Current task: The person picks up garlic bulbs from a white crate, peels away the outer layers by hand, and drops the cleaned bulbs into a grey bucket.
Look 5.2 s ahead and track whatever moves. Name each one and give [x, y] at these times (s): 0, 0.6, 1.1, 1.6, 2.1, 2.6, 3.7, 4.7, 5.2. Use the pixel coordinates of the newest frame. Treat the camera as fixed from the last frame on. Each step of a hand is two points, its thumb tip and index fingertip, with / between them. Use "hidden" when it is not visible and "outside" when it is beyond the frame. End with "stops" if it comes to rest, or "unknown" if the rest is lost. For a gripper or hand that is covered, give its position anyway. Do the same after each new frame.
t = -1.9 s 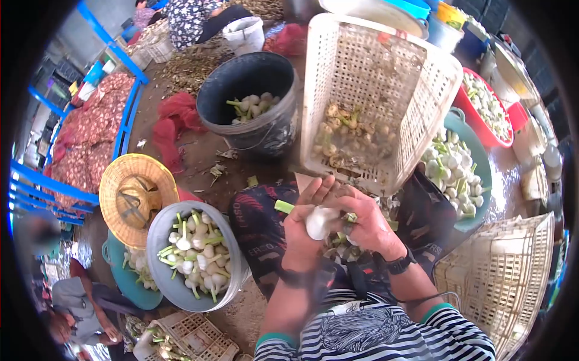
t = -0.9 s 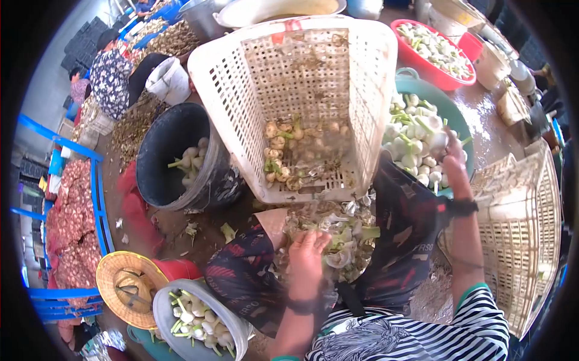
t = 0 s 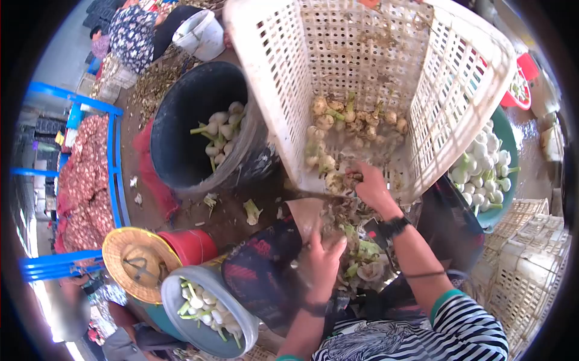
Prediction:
garlic bulb with green stem: [351, 180] [320, 279] [328, 289] [334, 289] [302, 305] [322, 312] [296, 306] [337, 303] [324, 272]
left hand: [342, 239]/[327, 223] [340, 277]/[309, 258] [298, 281]/[327, 279] [311, 277]/[322, 270] [284, 295]/[297, 276] [322, 314]/[311, 297] [289, 306]/[280, 286] [309, 280]/[315, 262] [323, 260]/[326, 243]
right hand: [351, 184]/[347, 172] [332, 275]/[343, 237] [353, 281]/[347, 269] [355, 286]/[351, 271] [348, 298]/[338, 285] [343, 314]/[334, 311] [318, 306]/[316, 304] [363, 314]/[365, 300] [367, 295]/[359, 289]

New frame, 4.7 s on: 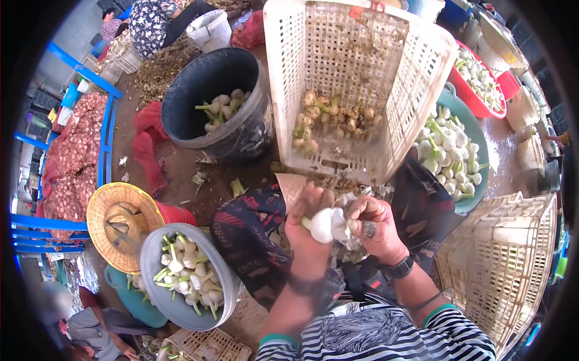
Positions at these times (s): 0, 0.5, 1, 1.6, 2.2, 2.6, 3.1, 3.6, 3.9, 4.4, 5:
garlic bulb with green stem: [325, 225] [311, 206] [310, 195] [314, 205] [300, 184] [295, 217] [293, 235] [310, 250] [312, 252] [296, 263] [300, 242]
garlic bulb with thick green stem: hidden hidden hidden [340, 103] [306, 170] [303, 199] [301, 215] [301, 221] [304, 224] [298, 228] [312, 220]
left hand: [298, 208]/[304, 189] [311, 192]/[313, 181] [299, 181]/[302, 176] [305, 190]/[308, 188] [322, 174]/[302, 156] [320, 204]/[294, 182] [320, 225]/[296, 197] [324, 233]/[298, 200] [326, 235]/[303, 200] [281, 224]/[310, 215] [296, 224]/[296, 214]
right hand: [350, 226]/[350, 214] [352, 208]/[343, 211] [330, 202]/[324, 191] [334, 101]/[339, 99] [321, 148]/[317, 145] [309, 183]/[308, 167] [321, 202]/[312, 177] [315, 214]/[307, 188] [316, 217]/[311, 195] [323, 212]/[317, 199] [354, 206]/[348, 193]

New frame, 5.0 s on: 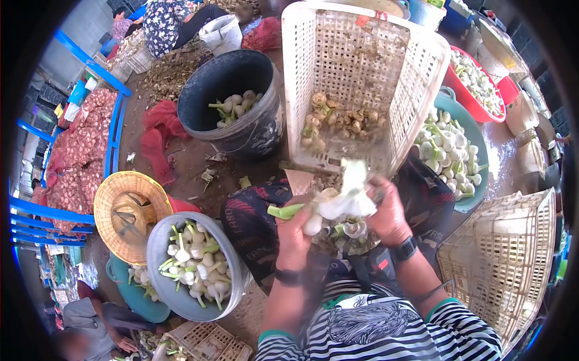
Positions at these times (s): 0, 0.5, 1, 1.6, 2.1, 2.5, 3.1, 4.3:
garlic bulb with green stem: [311, 225] [300, 219] [322, 225] [217, 268] hidden hidden hidden hidden
garlic bulb with thick green stem: [323, 204] [308, 194] [327, 197] [206, 244] [184, 120] hidden hidden hidden
left hand: [308, 207]/[308, 198] [284, 196]/[289, 193] [302, 197]/[318, 184] [189, 260]/[191, 242] [232, 129]/[236, 131] [350, 223]/[353, 214] [356, 216]/[367, 206] [319, 198]/[298, 173]
right hand: [362, 188]/[356, 178] [355, 219]/[356, 209] [348, 213]/[342, 186] [342, 208]/[334, 199] [351, 198]/[345, 187] [363, 209]/[332, 200] [377, 205]/[350, 192] [321, 185]/[308, 173]

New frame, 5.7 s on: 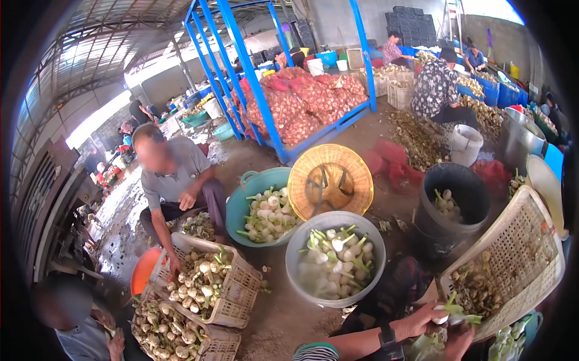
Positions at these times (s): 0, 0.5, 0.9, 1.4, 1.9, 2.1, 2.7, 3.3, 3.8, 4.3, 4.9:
garlic bulb with long green stem: [441, 315] [448, 298] [445, 307] [439, 312] [445, 307] [442, 310] [435, 327] [458, 319] [445, 322] stops
left hand: [448, 311]/[454, 306] [445, 301]/[452, 284] [442, 313]/[447, 299] [439, 309]/[446, 305] [445, 306]/[450, 299] [441, 312]/[446, 303] [436, 323]/[441, 316] [432, 320]/[431, 324] [442, 321]/[449, 315] [430, 332]/[450, 317] [440, 323]/[445, 319]
right hand: [452, 328]/[465, 316] [461, 331]/[462, 313] [452, 320]/[456, 309] [451, 322]/[456, 311] [448, 326]/[456, 311] [444, 331]/[453, 317] [439, 333]/[446, 318] [461, 326]/[465, 320] [448, 335]/[457, 319] [444, 339]/[442, 335] [448, 332]/[442, 335]

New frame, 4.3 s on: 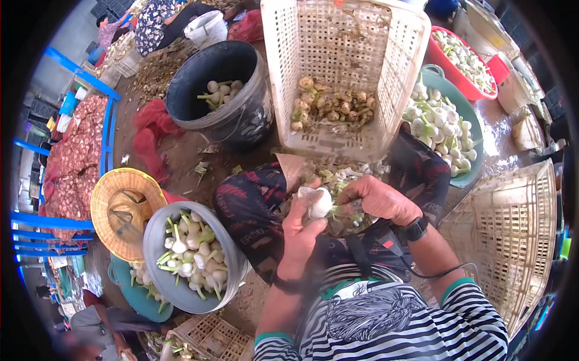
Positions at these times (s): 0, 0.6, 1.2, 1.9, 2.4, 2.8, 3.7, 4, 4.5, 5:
garlic bulb with long green stem: [318, 202] [320, 204] [303, 194] hidden hidden hidden hidden hidden hidden hidden
garlic bulb with pale green stem: hidden hidden hidden hidden hidden [357, 118] [330, 176] [325, 183] [318, 184] [318, 196]
left hand: [321, 222]/[319, 190] [318, 205]/[319, 192] [273, 197]/[289, 186] [172, 188]/[161, 174] [329, 199]/[325, 193] [326, 180]/[329, 178] [345, 186]/[328, 163] [334, 192]/[323, 169] [328, 192]/[306, 167] [300, 183]/[322, 178]
right hand: [345, 211]/[339, 208] [340, 204]/[337, 211] [360, 208]/[354, 195] [352, 140]/[346, 134] [338, 110]/[336, 98] [353, 121]/[353, 119] [343, 165]/[338, 156] [341, 173]/[335, 163] [336, 176]/[326, 172] [335, 194]/[337, 188]

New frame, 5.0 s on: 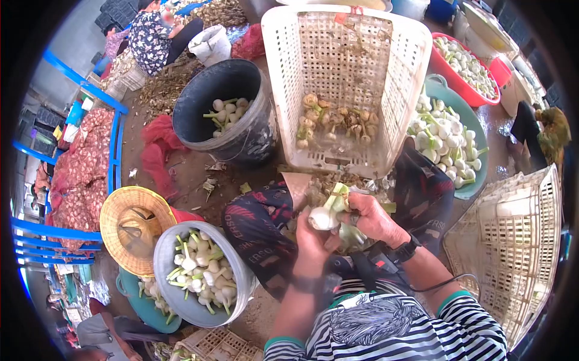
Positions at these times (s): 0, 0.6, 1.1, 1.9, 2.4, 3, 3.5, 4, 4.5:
garlic bulb with pale green stem: [323, 218] [328, 220] [317, 211] [334, 222] [329, 217] [324, 217] [330, 206] [327, 214] hidden
unpeeled brownish garlic bulb: hidden hidden hidden hidden hidden hidden hidden [341, 125] [318, 177]
left hand: [306, 206]/[327, 201] [318, 221]/[322, 206] [300, 216]/[310, 197] [334, 234]/[334, 206] [328, 226]/[317, 196] [333, 224]/[322, 198] [339, 215]/[309, 183] [324, 209]/[319, 191] [328, 188]/[308, 171]
right hand: [339, 217]/[341, 211] [350, 214]/[344, 210] [349, 223]/[346, 214] [348, 213]/[346, 200] [358, 214]/[346, 194] [358, 192]/[354, 185] [348, 205]/[349, 206] [340, 129]/[340, 126] [325, 157]/[322, 156]

